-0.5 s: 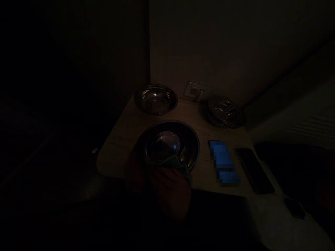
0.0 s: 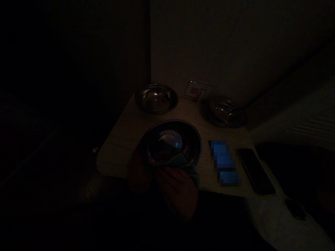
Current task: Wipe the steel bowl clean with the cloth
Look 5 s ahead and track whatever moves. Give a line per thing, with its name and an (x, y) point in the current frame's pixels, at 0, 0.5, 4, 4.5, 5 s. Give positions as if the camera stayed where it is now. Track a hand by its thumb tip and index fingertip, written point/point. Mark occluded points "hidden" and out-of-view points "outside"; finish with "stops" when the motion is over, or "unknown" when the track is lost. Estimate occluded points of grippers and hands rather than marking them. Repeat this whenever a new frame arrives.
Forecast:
blue-green cloth: (180, 165) (187, 162) (191, 157) (192, 157) (185, 161)
right hand: (162, 182)/(154, 173) (173, 180)/(166, 173) (178, 191)/(168, 172) (181, 179)/(178, 176) (186, 168)/(184, 155)

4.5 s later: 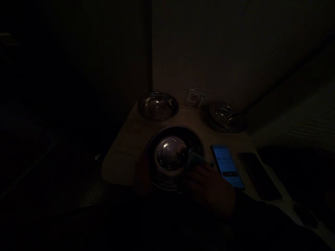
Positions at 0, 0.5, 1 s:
blue-green cloth: (195, 162) (188, 167) (183, 163)
left hand: (142, 152)/(150, 147) (148, 155)/(147, 148) (144, 154)/(147, 148)
right hand: (185, 186)/(182, 183) (190, 174)/(187, 161) (185, 175)/(184, 159)

